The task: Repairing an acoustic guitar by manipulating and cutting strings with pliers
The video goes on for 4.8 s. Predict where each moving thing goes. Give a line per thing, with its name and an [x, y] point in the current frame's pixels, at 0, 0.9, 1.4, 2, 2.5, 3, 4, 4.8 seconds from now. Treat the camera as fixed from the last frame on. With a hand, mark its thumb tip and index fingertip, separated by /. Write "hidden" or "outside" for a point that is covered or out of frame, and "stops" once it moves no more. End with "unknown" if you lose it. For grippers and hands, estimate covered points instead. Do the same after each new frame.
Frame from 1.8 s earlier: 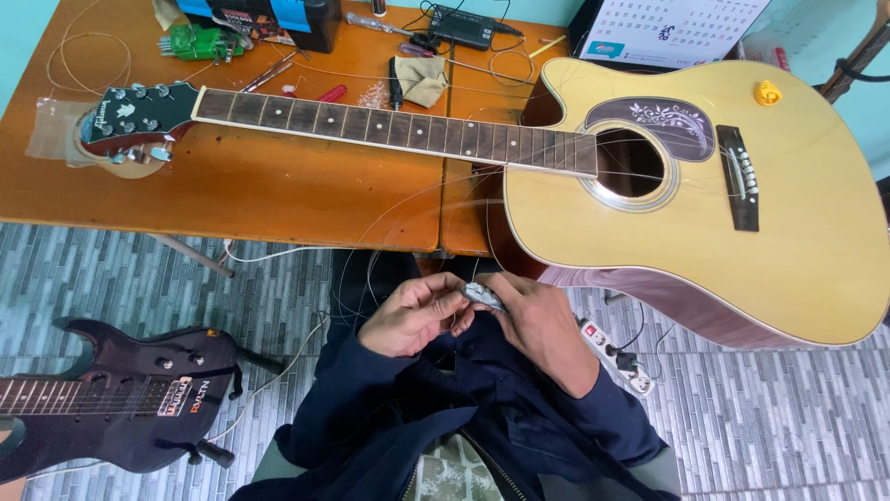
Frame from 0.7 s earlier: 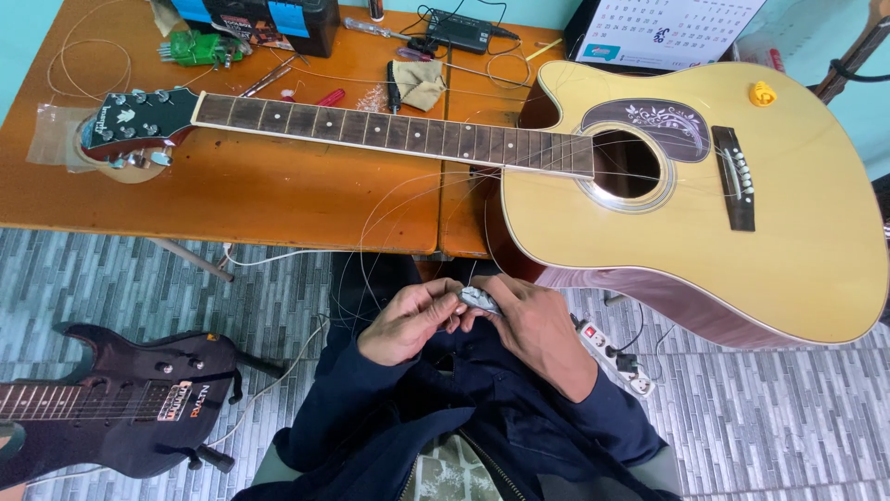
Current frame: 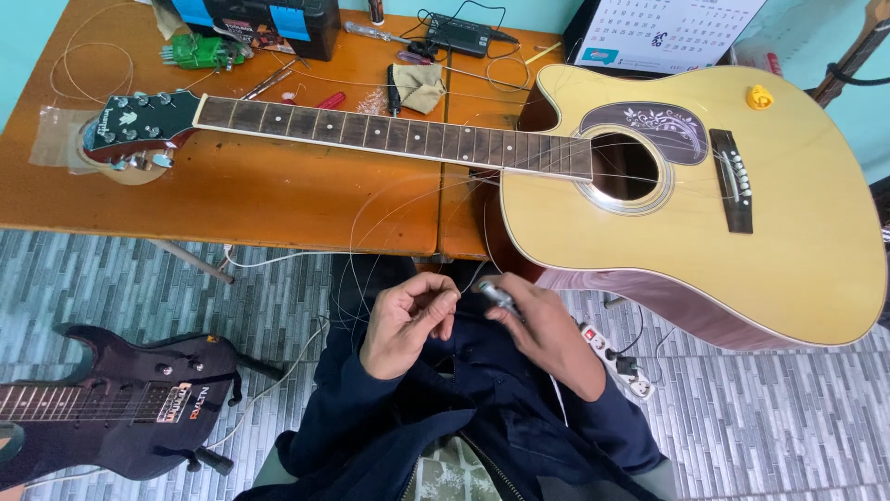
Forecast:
metal pliers: [496, 295] [518, 284] [512, 305] [541, 313] [538, 300] [535, 315] [558, 287] [546, 295]
thin guitar string: [458, 292] [466, 291] [452, 292] [473, 307] [469, 299] [465, 303] [482, 291] [476, 298]
left hand: [456, 294]/[460, 302] [469, 302]/[464, 285] [447, 296]/[431, 276] [470, 311]/[469, 308] [460, 302]/[459, 303] [464, 312]/[458, 317] [473, 306]/[482, 298] [465, 314]/[475, 315]
right hand: [481, 310]/[482, 289] [494, 292]/[494, 291] [480, 314]/[477, 295] [487, 303]/[489, 308] [483, 295]/[491, 296] [467, 301]/[484, 300] [498, 276]/[498, 278] [504, 279]/[498, 298]

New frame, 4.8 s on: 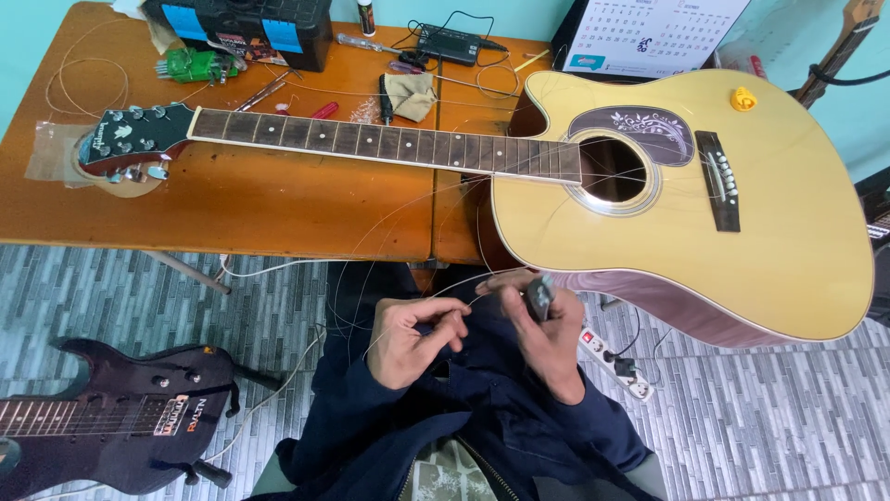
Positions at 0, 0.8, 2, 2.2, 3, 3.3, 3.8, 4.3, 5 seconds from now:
metal pliers: [538, 296] [535, 302] [503, 331] [505, 331] [499, 333] [502, 332] [530, 364] [593, 307] [701, 236]
thin guitar string: [470, 301] [369, 238] [405, 219] [464, 188] stops
thin guitar string: hidden hidden [453, 360] [443, 367] hidden hidden hidden [519, 316] [503, 316]
left hand: [460, 317]/[469, 318] [154, 498]/outside [434, 255]/[446, 247] [376, 224]/[385, 209] [696, 200]/[699, 199] [682, 185]/[675, 185] [550, 251]/[574, 264] [510, 224]/[529, 204] [443, 226]/[448, 201]
right hand: [497, 281]/[491, 301] [499, 295]/[543, 224] [510, 342]/[511, 338] [510, 341]/[513, 337] [514, 342]/[509, 325] [516, 341]/[509, 319] [523, 376]/[507, 322] [594, 314]/[582, 278] [695, 236]/[710, 226]

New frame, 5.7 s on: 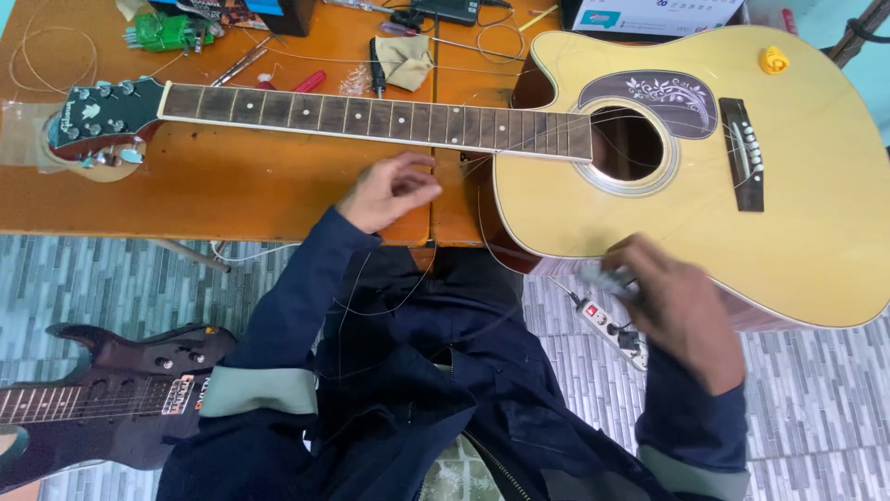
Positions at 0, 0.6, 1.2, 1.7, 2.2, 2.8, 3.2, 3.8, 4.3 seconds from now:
metal pliers: [612, 278] [494, 336] [456, 324] [472, 326] [489, 338] [489, 346] [487, 339] [482, 344] [478, 336]
thin guitar string: [438, 178] [268, 201] [270, 238] hidden hidden hidden [349, 204] stops
thin guitar string: [480, 331] [416, 299] [386, 325] [405, 307] [404, 331] [407, 338] [408, 325] [413, 285] [397, 250]
left hand: [432, 196]/[434, 167] [244, 203]/[251, 205] [189, 257]/[197, 258] unknown
right hand: [622, 297]/[610, 271] [501, 348]/[496, 331] [482, 330]/[462, 269] [493, 335]/[475, 302] [503, 341]/[504, 335] [512, 355]/[489, 330] [504, 347]/[489, 325] [487, 343]/[491, 345] [493, 345]/[473, 318]

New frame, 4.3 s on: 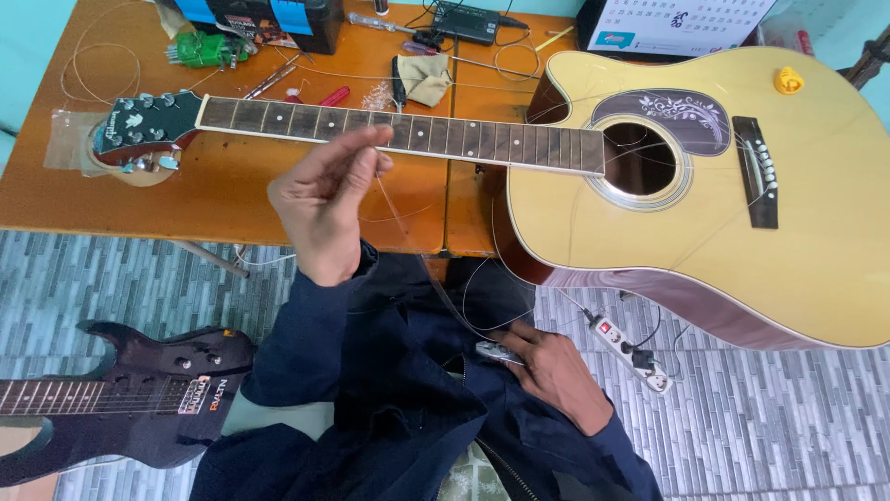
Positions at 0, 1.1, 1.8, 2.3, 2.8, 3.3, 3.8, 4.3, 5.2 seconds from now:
metal pliers: [498, 354] [579, 341] [524, 333] [523, 333] [525, 334] [527, 330] [523, 330] [544, 340] [543, 332]
thin guitar string: [424, 264] [504, 339] [504, 296] [505, 299] [507, 298] [505, 298] [506, 303] [509, 314] [511, 305]
left hand: [377, 159]/[366, 133] [490, 292]/[501, 273] [492, 309]/[501, 298] [502, 315]/[501, 303] [496, 314]/[499, 303] [491, 311]/[497, 303] [499, 314]/[499, 306] [485, 330]/[489, 313] [528, 321]/[530, 319]
right hand: [513, 364]/[494, 335] [576, 393]/[547, 340] [534, 369]/[489, 336] [537, 373]/[492, 340] [540, 377]/[494, 342] [544, 375]/[494, 333] [541, 373]/[490, 323] [535, 347]/[523, 349] [531, 309]/[529, 332]

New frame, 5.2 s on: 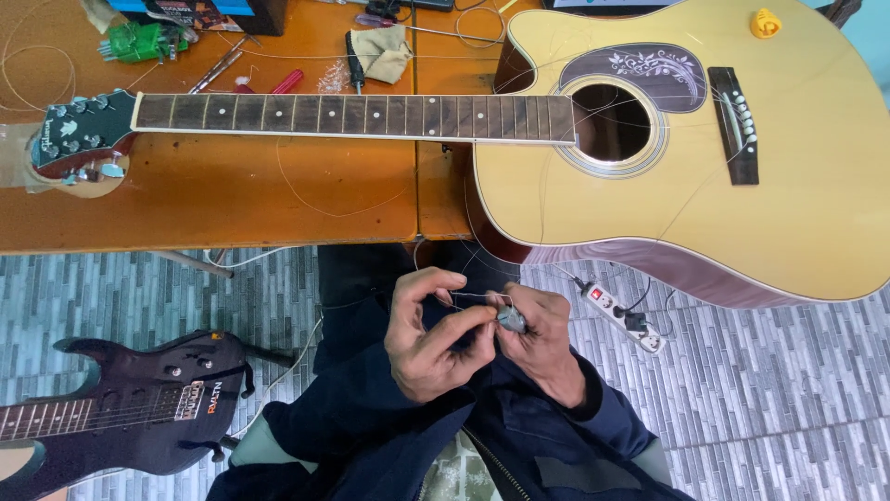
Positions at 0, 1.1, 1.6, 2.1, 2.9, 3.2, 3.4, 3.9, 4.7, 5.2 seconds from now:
metal pliers: [510, 319] [508, 314] [516, 299] [514, 310] [527, 321] [526, 325] [521, 322] [515, 320] [515, 317] [513, 307]
thin guitar string: [473, 295] [485, 284] [494, 289] [496, 302] [503, 322] [503, 328] [500, 326] [496, 321] [494, 318] [492, 308]
left hand: [491, 311]/[492, 309] [490, 310]/[487, 312] [489, 299]/[493, 292] [495, 309]/[497, 313] [497, 329]/[506, 321] [495, 335]/[507, 337] [496, 338]/[507, 339] [489, 335]/[498, 339] [490, 327]/[503, 347] [489, 316]/[506, 333]
right hand: [494, 297]/[497, 319] [495, 279]/[499, 308] [494, 294]/[492, 302] [498, 319]/[485, 290] [517, 325]/[502, 309] [527, 313]/[497, 295] [530, 315]/[499, 298] [525, 305]/[499, 299] [526, 302]/[502, 300] [523, 309]/[500, 289]

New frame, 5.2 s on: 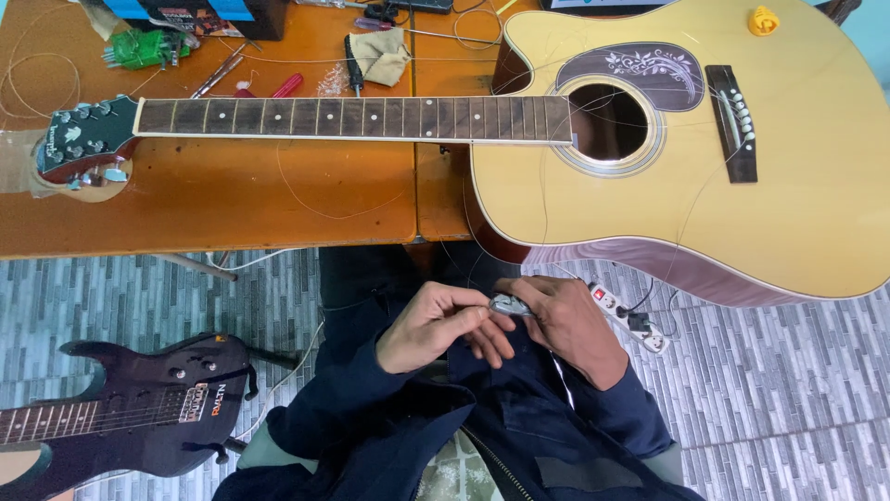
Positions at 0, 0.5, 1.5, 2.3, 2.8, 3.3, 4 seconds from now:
metal pliers: [510, 305] [512, 302] [541, 310] [595, 336] [513, 320] [507, 309] [510, 307]
thin guitar string: [489, 306] [493, 304] [502, 305] [497, 330] [488, 291] [493, 286] [493, 282]
left hand: [486, 314]/[504, 331] [489, 312]/[512, 329] [485, 314]/[505, 326] [460, 306]/[474, 309] [458, 315]/[479, 313] [457, 319]/[483, 311] [462, 320]/[488, 311]
right hand: [521, 307]/[497, 287] [527, 311]/[497, 283] [530, 325]/[514, 254] [574, 344]/[550, 348] [493, 337]/[495, 343] [491, 330]/[508, 304] [494, 328]/[508, 303]

